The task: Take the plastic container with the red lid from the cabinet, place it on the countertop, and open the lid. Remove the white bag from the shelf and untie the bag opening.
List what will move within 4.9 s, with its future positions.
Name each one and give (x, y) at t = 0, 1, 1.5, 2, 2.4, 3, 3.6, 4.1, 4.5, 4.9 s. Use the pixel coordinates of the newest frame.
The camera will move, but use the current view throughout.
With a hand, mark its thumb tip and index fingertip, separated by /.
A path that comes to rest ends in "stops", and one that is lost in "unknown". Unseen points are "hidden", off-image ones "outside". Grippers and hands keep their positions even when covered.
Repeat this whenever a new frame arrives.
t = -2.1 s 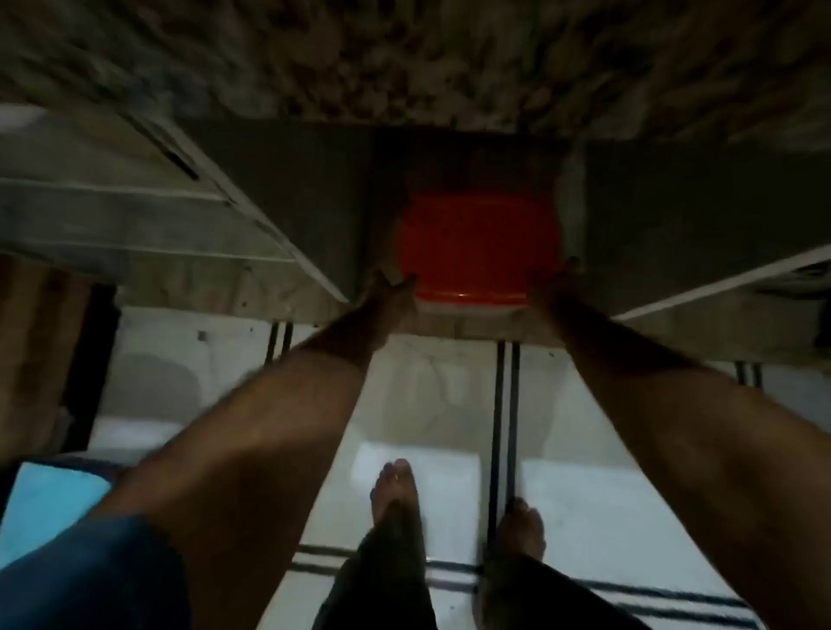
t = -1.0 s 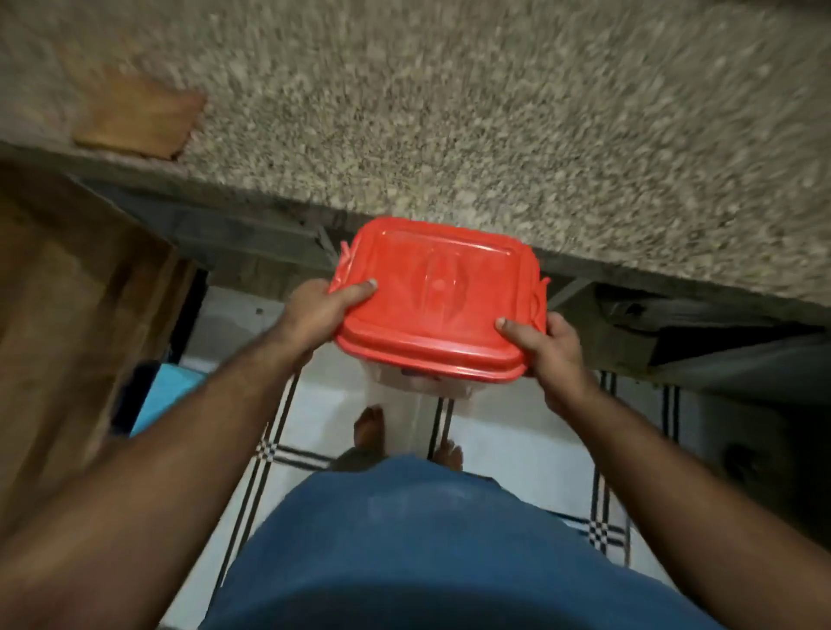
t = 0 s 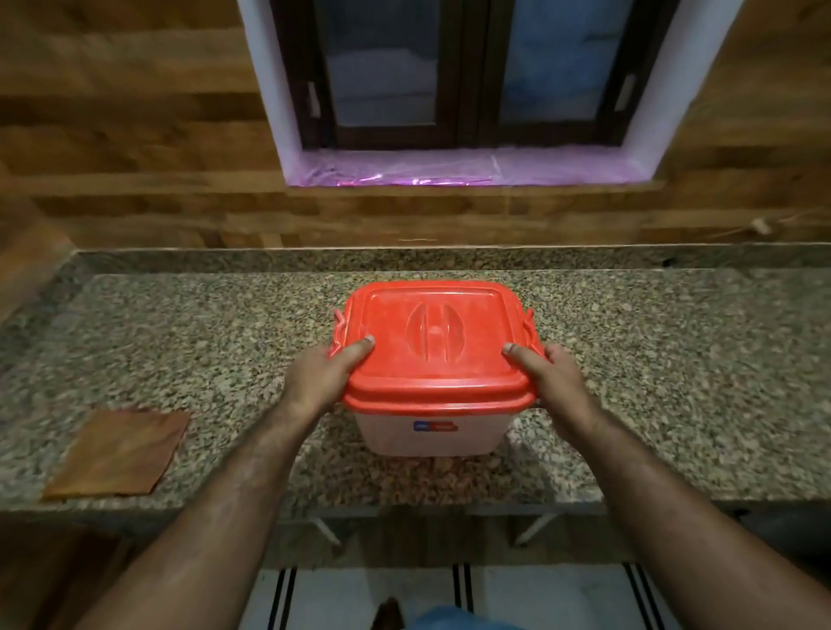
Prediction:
clear plastic container: (435, 422) (417, 345) stops
red plastic lid: (436, 343) (439, 340) (440, 330) (450, 292) (625, 173) (597, 347) (523, 398) stops
left hand: (370, 335)/(360, 368) (355, 345)/(373, 358) (388, 316)/(358, 297) (388, 304)/(355, 274) (520, 366)/(495, 348) (532, 388)/(477, 391) (527, 371)/(477, 384) (145, 105)/(121, 112) outside outside
right hand: (505, 350)/(512, 352) (515, 346)/(498, 359) (498, 312)/(511, 315) (501, 280)/(526, 257) (634, 204)/(710, 171) (571, 393)/(562, 379) (558, 319)/(553, 336) (199, 46)/(228, 76) outside outside

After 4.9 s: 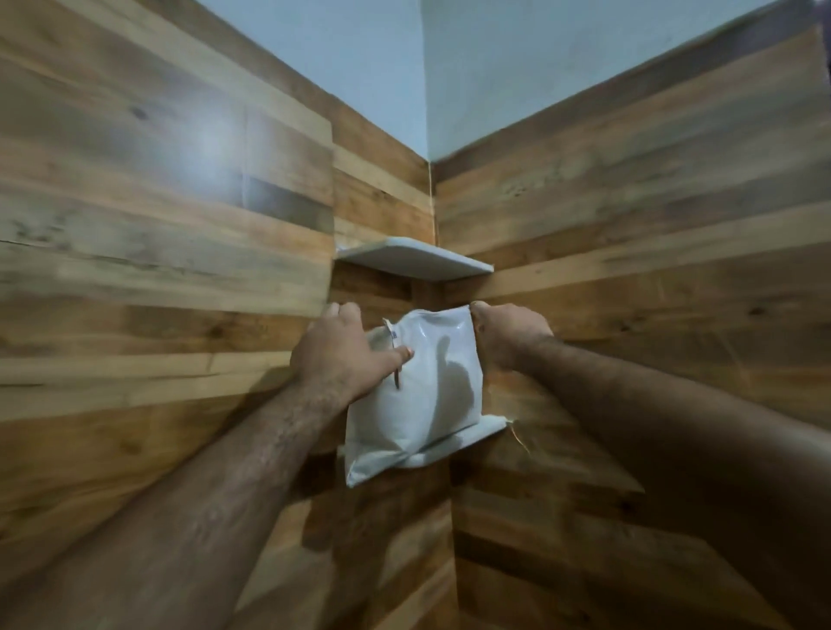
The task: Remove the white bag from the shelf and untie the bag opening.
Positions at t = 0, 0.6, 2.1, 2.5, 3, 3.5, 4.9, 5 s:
left hand: (411, 345)/(360, 316) (368, 314)/(365, 332) unknown
right hand: (480, 330)/(474, 314) (454, 310)/(448, 318) outside unknown

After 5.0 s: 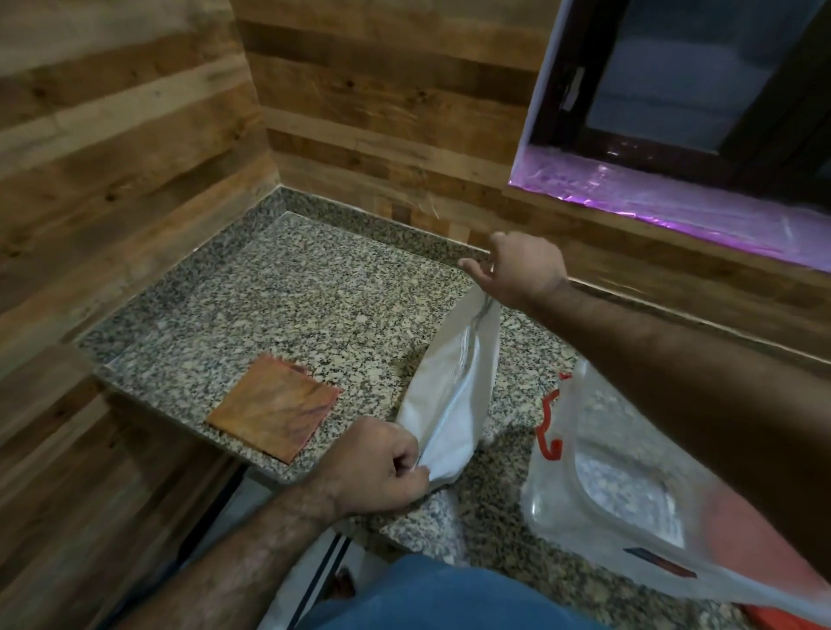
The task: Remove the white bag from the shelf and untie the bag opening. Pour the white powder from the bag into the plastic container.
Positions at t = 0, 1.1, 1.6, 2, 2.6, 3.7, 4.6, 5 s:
white plastic bag: (452, 387) (460, 359) (547, 233) (642, 254) (662, 290) (689, 307) (712, 330) (738, 347)
left hand: (422, 466)/(393, 471) (465, 424)/(426, 430) (477, 182)/(454, 246) (476, 72)/(476, 186) (516, 130)/(517, 131) (670, 98)/(677, 155) (820, 110)/(793, 181) outside/(822, 196)
right hand: (465, 260)/(505, 266) (464, 277)/(486, 302) (576, 37)/(604, 104) outside/(753, 33) outside (814, 249)/(802, 290) (826, 317)/outside outside

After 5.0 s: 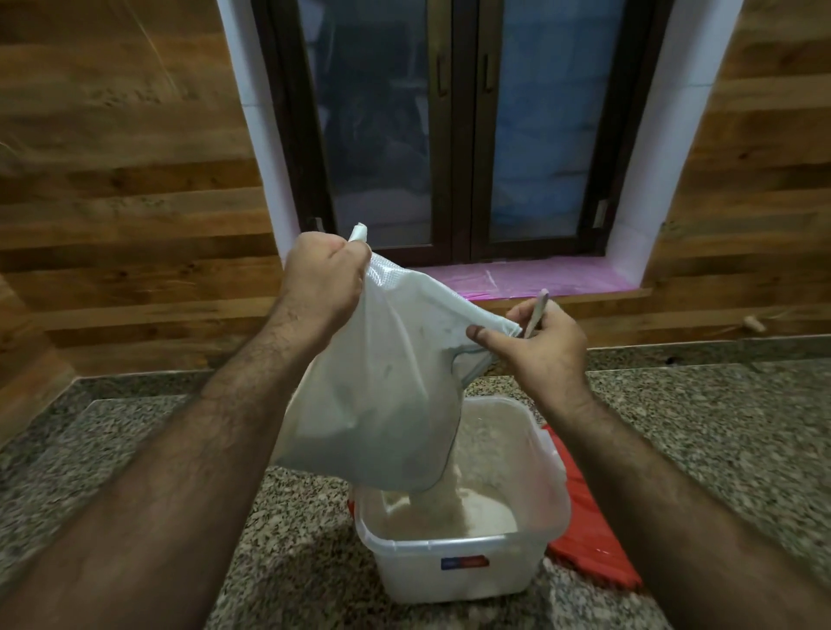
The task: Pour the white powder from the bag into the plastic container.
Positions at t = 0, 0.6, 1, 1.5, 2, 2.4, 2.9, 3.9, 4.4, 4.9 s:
white plastic bag: (383, 377) (384, 382) (386, 388) (389, 385) (401, 385) (425, 395) (437, 394) (438, 407) (441, 415) (435, 431)
left hand: (357, 246)/(361, 284) (387, 242)/(388, 275) (403, 259)/(371, 307) (311, 425)/(292, 429) (295, 432)/(295, 461) (304, 397)/(294, 421) (324, 359)/(313, 382) (341, 328)/(321, 329) (351, 347)/(339, 332) (341, 338)/(342, 332)
right hand: (471, 331)/(512, 328) (416, 306)/(420, 296) (425, 297)/(422, 296) (425, 297)/(424, 297) (448, 299)/(448, 300) (487, 322)/(484, 324) (515, 343)/(512, 338) (539, 309)/(540, 317) (519, 322)/(528, 332) (412, 385)/(437, 364)

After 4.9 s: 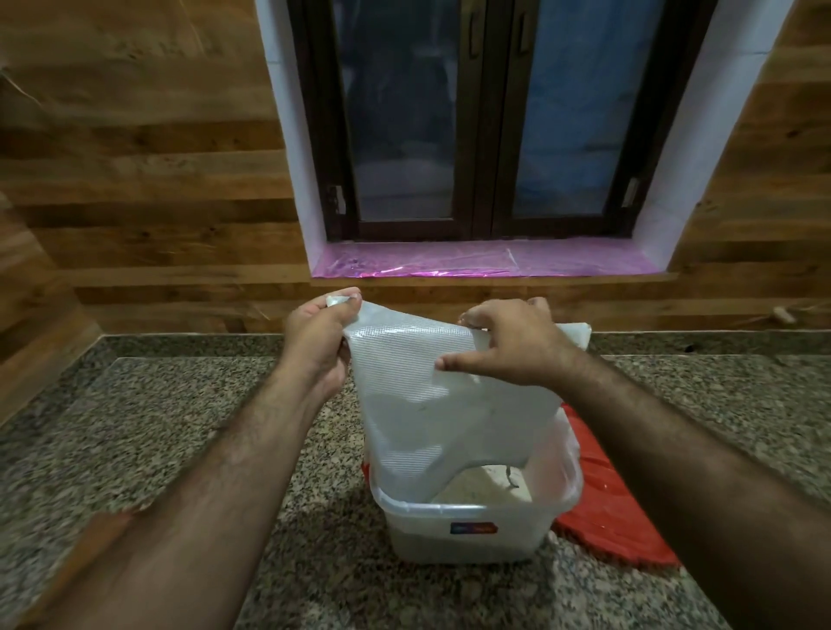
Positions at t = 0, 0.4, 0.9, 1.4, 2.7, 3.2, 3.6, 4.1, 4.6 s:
white plastic bag: (452, 400) (448, 402) (450, 396) (457, 396) (465, 392) (463, 389) (462, 396) (449, 388) (418, 349)
left hand: (362, 305)/(363, 298) (355, 308)/(358, 301) (355, 304)/(359, 304) (459, 342)/(409, 253) (459, 337)/(402, 281) (461, 349)/(401, 266) (464, 363)/(409, 289) (428, 339)/(419, 342) (359, 307)/(360, 332)
right hand: (432, 353)/(458, 335) (429, 350)/(456, 329) (451, 325)/(452, 339) (446, 315)/(450, 327) (451, 304)/(460, 316) (448, 306)/(449, 322) (442, 308)/(452, 325) (425, 316)/(436, 319) (473, 265)/(494, 270)

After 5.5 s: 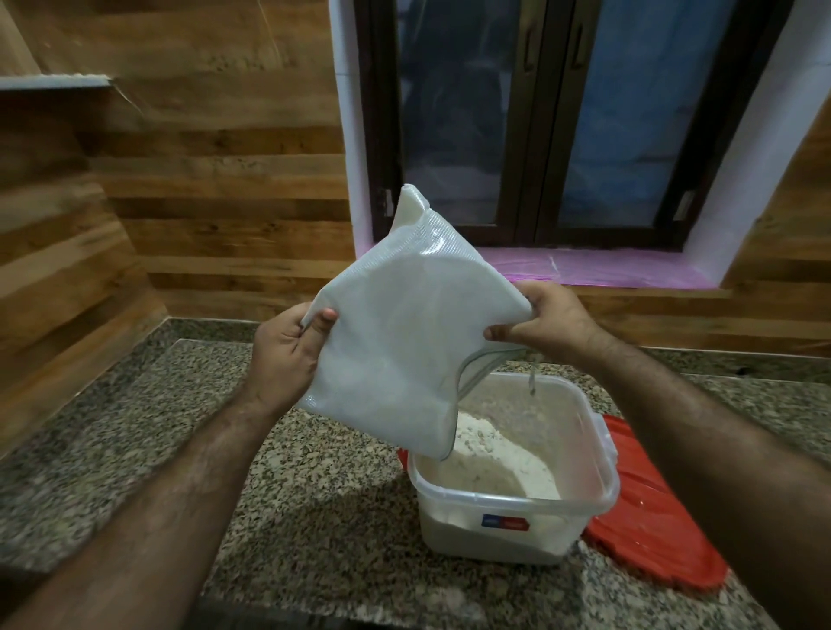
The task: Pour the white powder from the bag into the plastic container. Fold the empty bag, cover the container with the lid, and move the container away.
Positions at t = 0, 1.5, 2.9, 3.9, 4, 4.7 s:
red plastic lid: (652, 509) (652, 509) (652, 509) (652, 509) (652, 509) (726, 389)
white plastic bag: (409, 331) (269, 387) (309, 483) (321, 489) stops
left hand: (331, 303)/(335, 329) (187, 370)/(204, 381) (296, 485)/(297, 443) (595, 496)/(541, 495) (598, 505)/(531, 500) (605, 499)/(543, 445)
right hand: (486, 338)/(491, 310) (318, 358)/(334, 344) (304, 492)/(342, 456) (660, 468)/(650, 467) (649, 507)/(647, 505) (718, 376)/(715, 395)

